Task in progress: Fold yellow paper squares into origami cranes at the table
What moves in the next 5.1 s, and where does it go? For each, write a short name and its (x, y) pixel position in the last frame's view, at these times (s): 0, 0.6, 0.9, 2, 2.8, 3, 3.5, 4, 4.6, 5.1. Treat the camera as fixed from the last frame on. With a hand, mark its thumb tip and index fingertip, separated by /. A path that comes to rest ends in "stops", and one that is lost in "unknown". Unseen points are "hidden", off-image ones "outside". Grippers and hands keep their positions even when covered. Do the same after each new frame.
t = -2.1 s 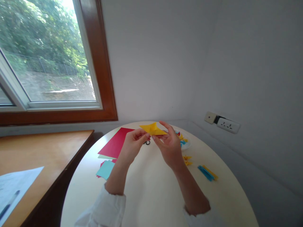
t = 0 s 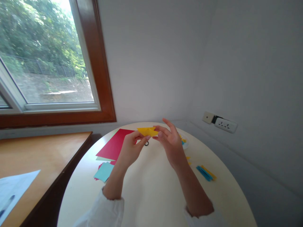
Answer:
partly folded yellow origami paper: (148, 131) (152, 133) stops
right hand: (157, 131)/(162, 119) (153, 134)/(159, 121) (153, 135)/(159, 122) (152, 135)/(157, 125) (152, 135)/(156, 125) (152, 135)/(157, 125) (154, 134)/(158, 124) (154, 134)/(159, 124) (154, 133)/(158, 125) (151, 136)/(157, 122)

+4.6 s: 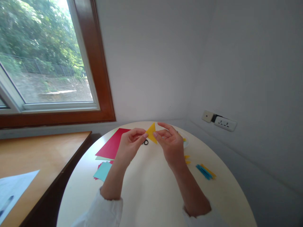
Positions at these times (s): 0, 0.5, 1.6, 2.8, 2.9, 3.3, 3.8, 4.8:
partly folded yellow origami paper: (151, 132) (153, 132) (150, 133) (133, 122) (133, 122) (132, 123) (134, 126) (146, 134)
left hand: (149, 134)/(149, 135) (153, 136)/(149, 140) (147, 134)/(145, 137) (131, 128)/(132, 126) (131, 129)/(132, 126) (131, 129)/(131, 126) (133, 131)/(132, 125) (143, 133)/(144, 128)
right hand: (154, 132)/(157, 124) (151, 135)/(157, 121) (157, 130)/(160, 118) (159, 130)/(161, 123) (159, 130)/(162, 123) (159, 130)/(161, 123) (156, 132)/(157, 125) (146, 145)/(152, 119)

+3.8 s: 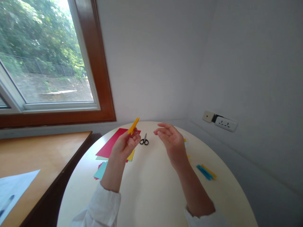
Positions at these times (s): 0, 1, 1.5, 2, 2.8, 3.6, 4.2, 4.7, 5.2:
partly folded yellow origami paper: (134, 125) (147, 134) (149, 135) (150, 135) (150, 140) (154, 169) (154, 174) (157, 175) (160, 173)
left hand: (133, 131)/(133, 125) (144, 133)/(144, 128) (145, 133)/(147, 130) (147, 136)/(148, 130) (150, 137)/(150, 137) (155, 171)/(155, 169) (155, 175)/(155, 175) stops
right hand: (157, 132)/(157, 125) (147, 145)/(152, 118) (150, 140)/(151, 123) (151, 138)/(151, 132) (157, 139)/(157, 126) (158, 170)/(157, 168) (156, 174)/(155, 174) (154, 178)/(155, 173) (158, 175)/(158, 172)

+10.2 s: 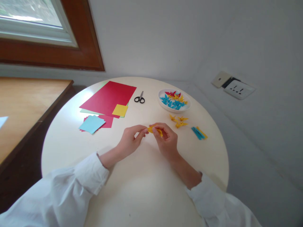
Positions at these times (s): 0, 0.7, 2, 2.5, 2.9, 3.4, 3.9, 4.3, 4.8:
partly folded yellow origami paper: (152, 129) (152, 130) (151, 131) (151, 131) (150, 131) (148, 131) (147, 130) (147, 132) (144, 130)
left hand: (146, 130)/(149, 133) (145, 131)/(148, 134) (145, 133)/(150, 134) (146, 134)/(150, 135) (146, 134)/(152, 134) (147, 133)/(151, 135) (146, 132)/(148, 134) (146, 133)/(146, 138) (147, 132)/(148, 127)

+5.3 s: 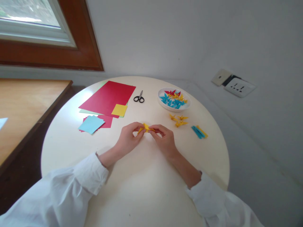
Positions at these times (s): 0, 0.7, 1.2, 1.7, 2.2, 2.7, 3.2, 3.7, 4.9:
partly folded yellow origami paper: (145, 128) (142, 130) (141, 131) stops

